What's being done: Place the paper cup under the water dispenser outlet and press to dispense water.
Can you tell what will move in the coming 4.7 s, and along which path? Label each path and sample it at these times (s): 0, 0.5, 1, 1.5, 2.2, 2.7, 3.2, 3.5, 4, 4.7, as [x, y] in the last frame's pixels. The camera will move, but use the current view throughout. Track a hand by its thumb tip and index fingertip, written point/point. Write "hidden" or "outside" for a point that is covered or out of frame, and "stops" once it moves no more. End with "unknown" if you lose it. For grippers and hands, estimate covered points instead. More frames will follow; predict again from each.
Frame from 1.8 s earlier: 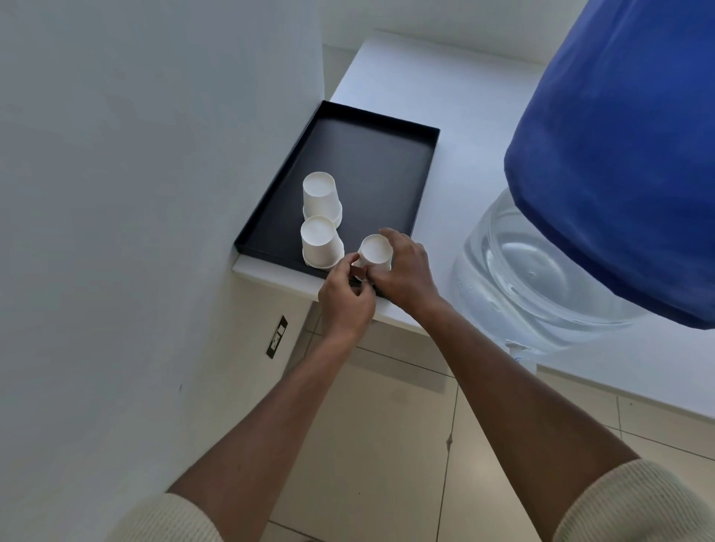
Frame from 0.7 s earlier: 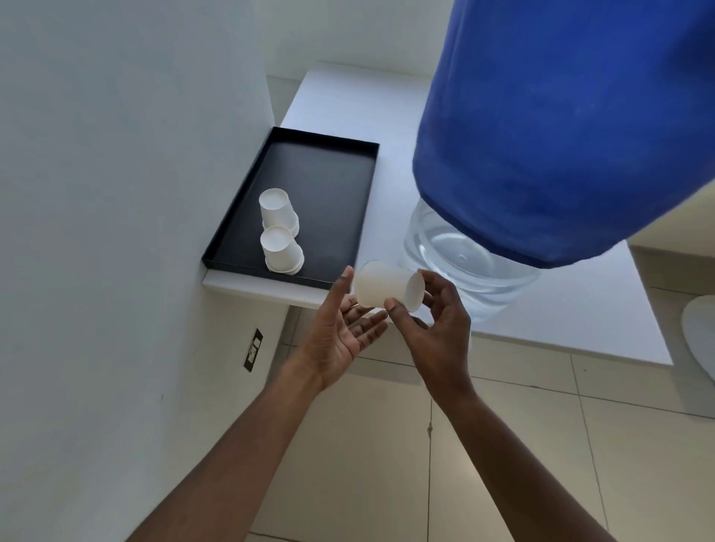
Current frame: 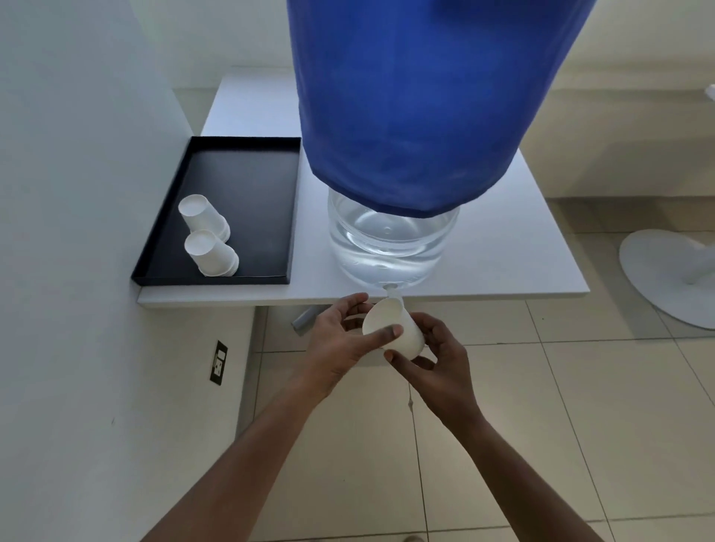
white paper cup: [393, 329] [401, 347] [396, 347] [394, 328] [398, 315] stops
left hand: [398, 330]/[370, 295] [414, 365]/[388, 312] [410, 363]/[382, 320] [399, 338]/[373, 317] [400, 300]/[398, 290] [398, 282]/[397, 290] stops
right hand: [389, 354]/[407, 320] [390, 368]/[405, 329] [380, 360]/[395, 330] [372, 334]/[395, 310] [374, 319]/[397, 296] stops

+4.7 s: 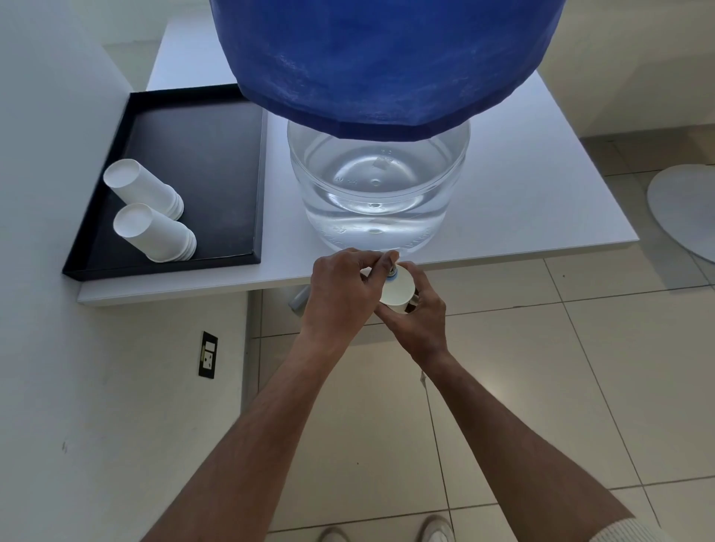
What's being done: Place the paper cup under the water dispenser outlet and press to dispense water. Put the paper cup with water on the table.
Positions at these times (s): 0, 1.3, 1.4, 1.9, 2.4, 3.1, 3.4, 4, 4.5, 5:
white paper cup: [398, 288] [403, 291] [403, 292] [403, 291] [403, 293] [411, 306] [447, 306] [548, 240] [546, 207] [531, 202]
left hand: [392, 250]/[391, 261] [391, 284]/[392, 288] [392, 285]/[391, 288] [390, 285]/[389, 290] [391, 285]/[390, 289] [373, 271]/[390, 306] [393, 337]/[404, 342] [498, 252]/[508, 260] [504, 226]/[510, 230] [472, 203]/[502, 219]
right hand: [369, 298]/[394, 267] [381, 301]/[393, 271] [380, 303]/[393, 273] [378, 303]/[396, 271] [376, 300]/[396, 271] [389, 318]/[416, 287] [419, 314]/[452, 285] [512, 256]/[553, 212] [514, 219]/[550, 186] [503, 210]/[536, 187]

